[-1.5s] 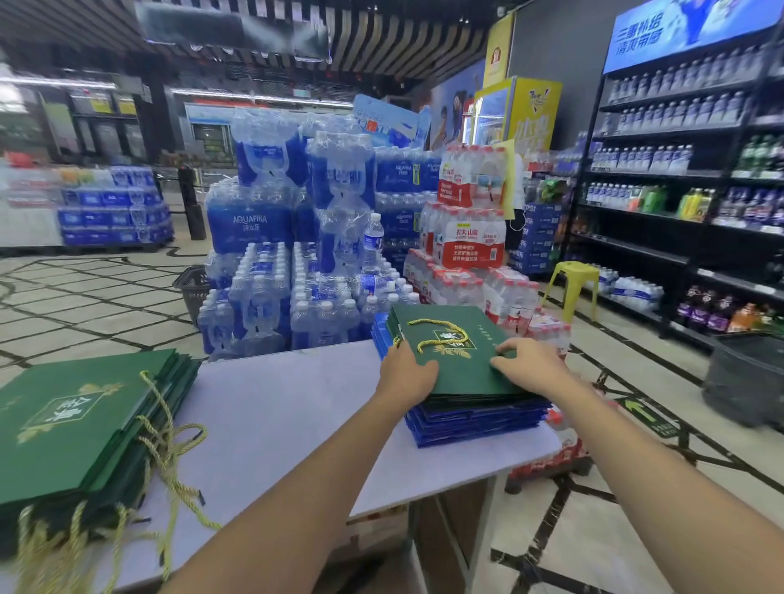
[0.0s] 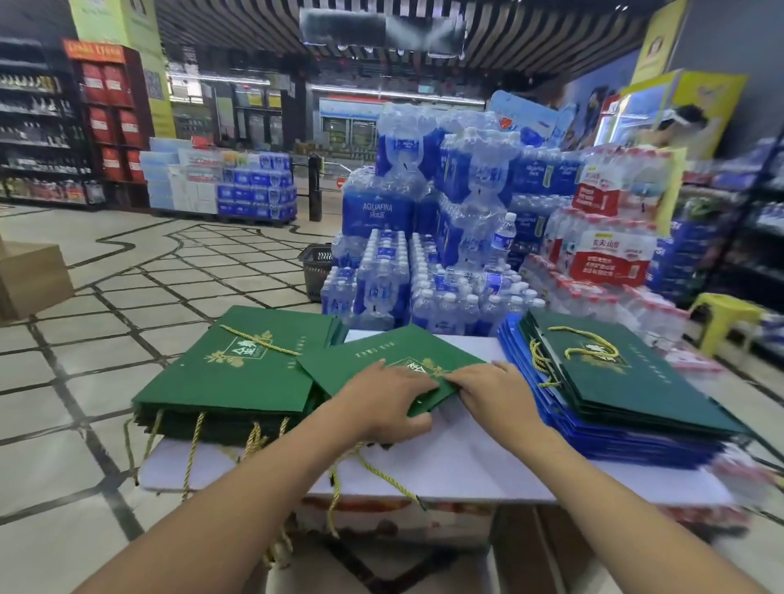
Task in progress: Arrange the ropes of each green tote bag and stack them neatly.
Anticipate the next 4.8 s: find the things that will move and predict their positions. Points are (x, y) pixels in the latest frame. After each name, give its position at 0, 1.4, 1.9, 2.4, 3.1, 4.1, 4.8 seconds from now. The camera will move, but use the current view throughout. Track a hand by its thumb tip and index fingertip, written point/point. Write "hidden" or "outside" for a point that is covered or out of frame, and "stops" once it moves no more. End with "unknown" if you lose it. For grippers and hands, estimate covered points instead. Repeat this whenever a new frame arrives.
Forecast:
green tote bag with yellow rope handles: (392, 365) (438, 391) (430, 394) (432, 398) (429, 395) (433, 391) (437, 391)
left hand: (428, 414)/(436, 384) (407, 423)/(422, 403) (408, 427)/(419, 404) (408, 426)/(419, 407) (403, 420)/(405, 397) (399, 408)/(406, 403) (398, 408)/(404, 401)
right hand: (467, 392)/(447, 383) (448, 382)/(445, 387) (484, 440)/(471, 445) (410, 353)/(405, 375) (421, 381)/(416, 386) (416, 400)/(404, 411) (409, 415)/(410, 421)

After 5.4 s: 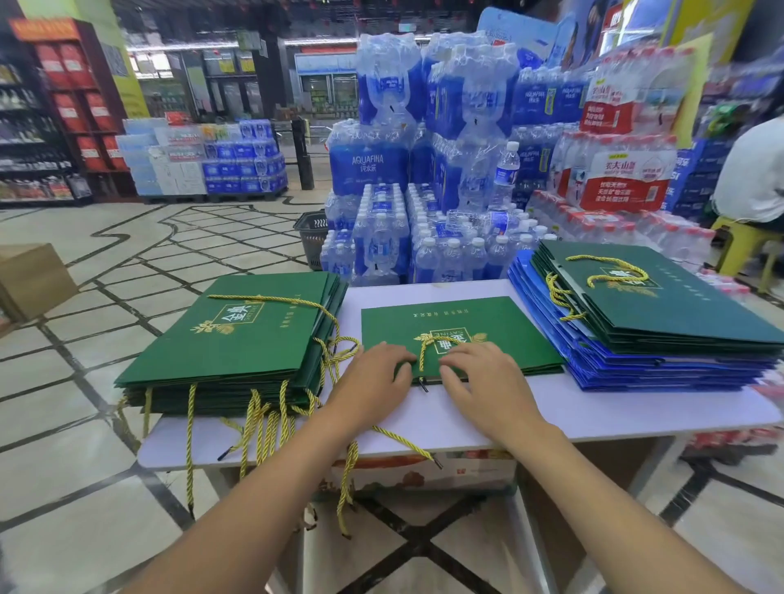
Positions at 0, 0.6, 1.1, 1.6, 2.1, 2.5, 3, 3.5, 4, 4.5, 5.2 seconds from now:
green tote bag with yellow rope handles: (453, 337) (457, 337) (451, 334) (452, 334) (453, 335) (455, 337) (461, 331) (415, 256) (439, 321) (442, 342) (450, 338)
left hand: (404, 363)/(416, 361) (433, 313)/(434, 320) (469, 307)/(455, 326) (467, 314)/(444, 324) (466, 320)/(441, 329) (395, 346)/(390, 323) (381, 323)/(365, 295) (352, 234)/(354, 219) (421, 310)/(421, 313) (436, 393)/(443, 359) (424, 376)/(422, 348)
right hand: (446, 366)/(439, 363) (434, 383)/(439, 359) (434, 384)/(433, 358) (427, 389)/(432, 355) (429, 389)/(433, 354) (438, 382)/(440, 347) (435, 386)/(439, 350) (454, 256)/(454, 269) (476, 308)/(471, 313) (465, 368)/(461, 351) (506, 359)/(498, 319)

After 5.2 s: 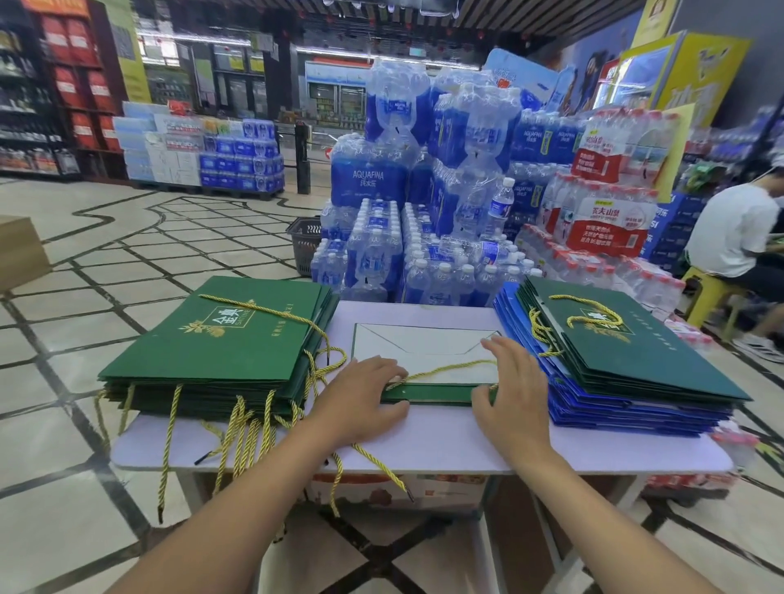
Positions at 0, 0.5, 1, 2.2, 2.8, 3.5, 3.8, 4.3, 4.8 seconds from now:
left hand: (407, 397)/(407, 369) (393, 399)/(398, 363) (393, 398)/(404, 374) (393, 376)/(405, 377) (393, 375)/(406, 378) (396, 384)/(408, 382) (395, 382)/(405, 385) (395, 385)/(423, 362) (417, 408)/(430, 386)
right hand: (486, 387)/(482, 348) (413, 377)/(410, 381) (423, 378)/(416, 379) (430, 369)/(422, 354) (407, 387)/(423, 400) (420, 375)/(428, 392) (427, 368)/(422, 366) (415, 316)/(422, 334) (403, 321)/(427, 346)

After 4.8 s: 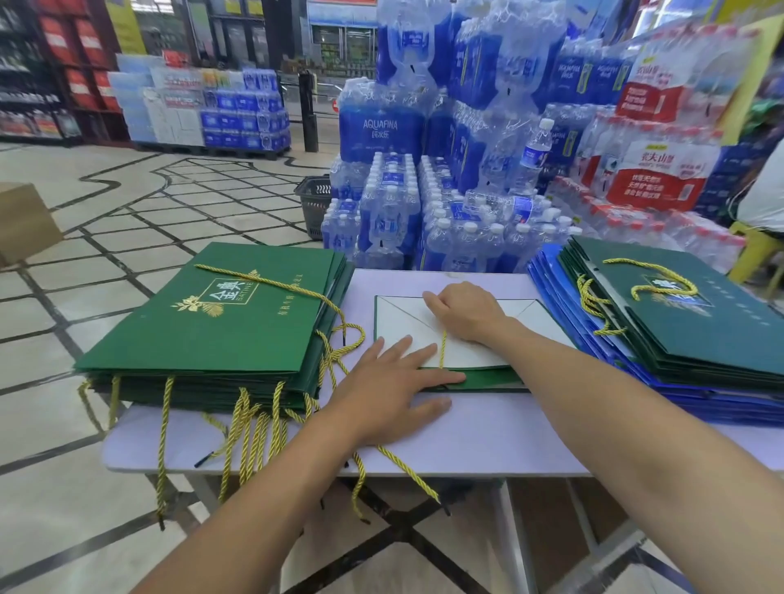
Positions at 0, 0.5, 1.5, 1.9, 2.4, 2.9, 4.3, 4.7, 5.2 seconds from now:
green tote bag with yellow rope handles: (472, 342) (472, 342) (512, 217) (495, 373) (474, 369) (471, 371) (490, 352) (536, 195) outside
left hand: (449, 396)/(462, 369) (437, 383)/(461, 364) (410, 207)/(409, 146) (460, 388)/(466, 353) (446, 343)/(462, 325) (492, 317)/(509, 303) (433, 345)/(437, 318) (441, 222)/(428, 171) (680, 242)/(653, 211)
right hand: (427, 291)/(455, 320) (446, 322)/(445, 313) (577, 193)/(566, 220) (542, 344)/(541, 361) (466, 390)/(477, 345) (466, 390)/(477, 345) (486, 355)/(501, 328) (533, 221)/(557, 195) (771, 241)/outside

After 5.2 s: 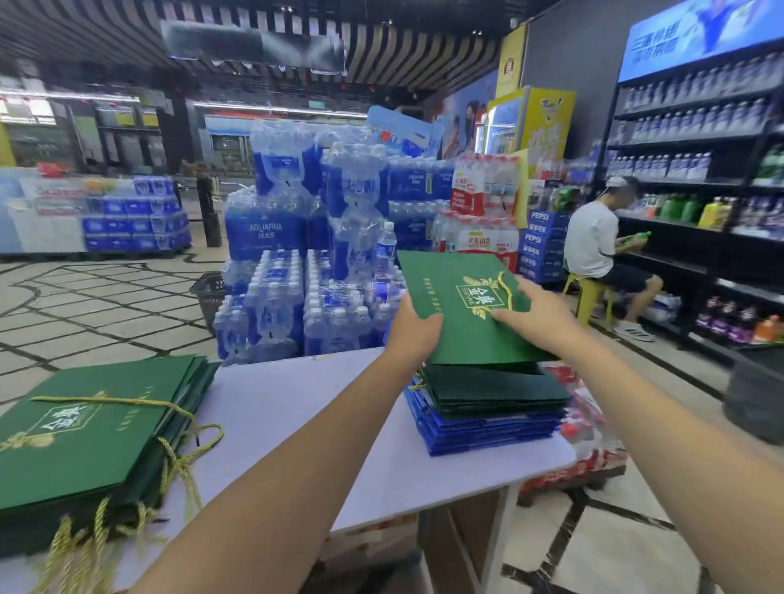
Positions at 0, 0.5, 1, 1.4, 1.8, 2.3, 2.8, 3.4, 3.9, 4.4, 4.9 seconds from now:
green tote bag with yellow rope handles: (469, 306) (478, 355) (467, 358) stops
green tote bag with yellow rope handles: (74, 426) (74, 426) (74, 426) (86, 426) (128, 422) (269, 382) (309, 414) (319, 430) (313, 433) stops
left hand: (438, 318)/(426, 297) (448, 360)/(441, 347) (296, 355)/(294, 319) (153, 427)/(129, 407) (175, 418)/(171, 398) (264, 408)/(265, 382) (305, 460)/(305, 429) (283, 442)/(297, 410) (252, 463)/(279, 464) (300, 459)/(304, 444) (307, 474)/(308, 434)
right hand: (490, 310)/(519, 285) (500, 357)/(524, 347) (371, 349)/(379, 314) (235, 419)/(242, 393) (195, 421)/(195, 427) (322, 382)/(318, 384) (322, 454)/(321, 455) (349, 420)/(353, 412) (352, 420)/(329, 397) (337, 408)/(338, 414) (350, 426)/(346, 420)

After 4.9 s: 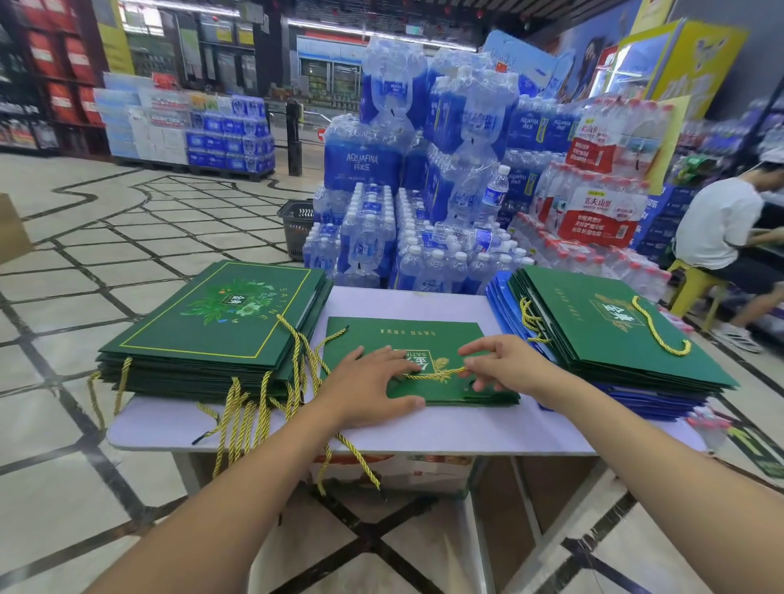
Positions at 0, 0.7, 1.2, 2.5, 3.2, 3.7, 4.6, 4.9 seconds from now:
left hand: (423, 396)/(419, 361) (422, 395)/(418, 361) (418, 380)/(419, 365) (423, 395)/(421, 365) (416, 392)/(402, 338) (414, 391)/(418, 359) (415, 390)/(418, 360) (417, 390)/(421, 355)
right hand: (467, 362)/(460, 356) (461, 368)/(460, 362) (454, 358)/(453, 363) (449, 375)/(452, 383) (418, 367)/(421, 364) (429, 345)/(436, 347) (452, 349)/(472, 336) (466, 342)/(494, 335)

